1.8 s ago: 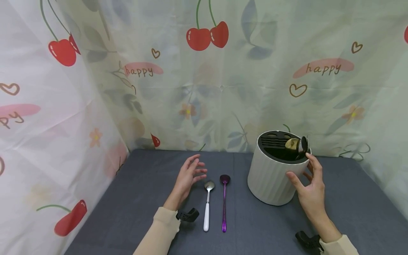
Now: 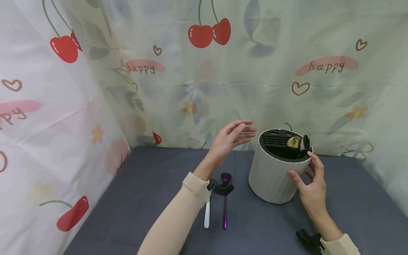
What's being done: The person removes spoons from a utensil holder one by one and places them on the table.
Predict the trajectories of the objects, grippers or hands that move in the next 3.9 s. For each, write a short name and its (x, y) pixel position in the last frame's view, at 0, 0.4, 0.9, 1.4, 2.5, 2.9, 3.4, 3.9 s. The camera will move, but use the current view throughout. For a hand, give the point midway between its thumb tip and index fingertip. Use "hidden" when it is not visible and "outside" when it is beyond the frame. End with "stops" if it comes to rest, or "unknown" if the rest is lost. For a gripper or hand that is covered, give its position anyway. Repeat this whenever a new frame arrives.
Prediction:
gold spoon with dark green handle: (293, 142) (293, 142) (293, 142) (293, 142) (296, 145) (296, 142) (286, 138) (272, 139)
left hand: (248, 124) (261, 123) (279, 125) (286, 127) (294, 143) (291, 140) (279, 134) (262, 129)

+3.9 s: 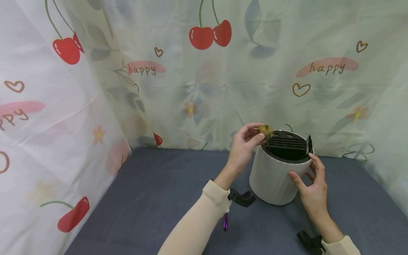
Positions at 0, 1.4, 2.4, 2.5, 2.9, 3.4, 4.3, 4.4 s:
gold spoon with dark green handle: (273, 140) (243, 131) (203, 155) (201, 157) (197, 174) (194, 192) (192, 200) (192, 200)
left hand: (262, 130) (218, 115) (203, 134) (202, 137) (200, 148) (199, 162) (197, 175) (197, 174)

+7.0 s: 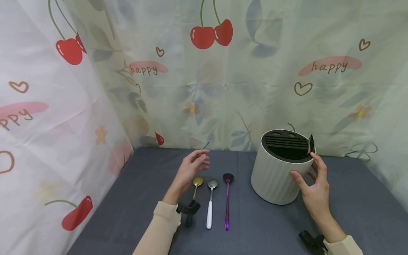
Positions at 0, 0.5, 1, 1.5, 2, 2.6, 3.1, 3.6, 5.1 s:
slim all-silver spoon: hidden hidden hidden hidden hidden (309, 146) (304, 146) (296, 144) (232, 130)
left hand: (209, 153) (216, 151) (244, 137) (276, 130) (303, 136) (308, 142) (303, 142) (293, 138) (212, 115)

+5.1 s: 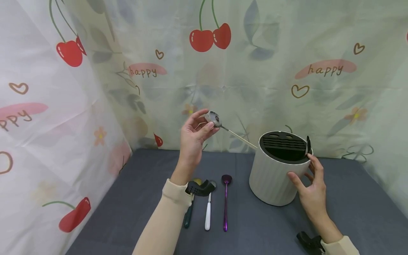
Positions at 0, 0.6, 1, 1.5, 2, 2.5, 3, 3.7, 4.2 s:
slim all-silver spoon: (231, 132) (197, 147) (185, 157) (175, 169) (175, 184) (176, 193) (176, 196) stops
left hand: (211, 117) (186, 125) (179, 132) (180, 143) (182, 157) (184, 169) (184, 173) stops

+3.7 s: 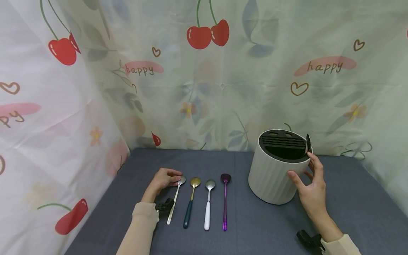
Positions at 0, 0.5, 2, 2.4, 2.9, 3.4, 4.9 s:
left hand: (182, 174) (182, 174) (195, 145) (209, 138) (229, 131) (254, 127) (305, 143)

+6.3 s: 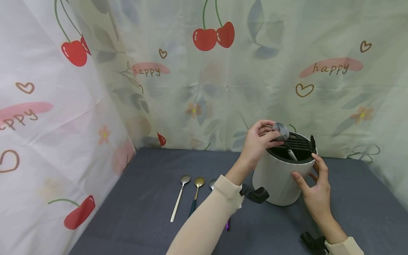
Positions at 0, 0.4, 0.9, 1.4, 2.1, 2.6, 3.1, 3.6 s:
silver spoon with white handle: (286, 142) (281, 141) (266, 138) (253, 137) (225, 136) (214, 142) (199, 145) (186, 151)
left hand: (276, 129) (265, 127) (245, 125) (229, 126) (202, 126) (195, 132) (185, 133) (177, 134)

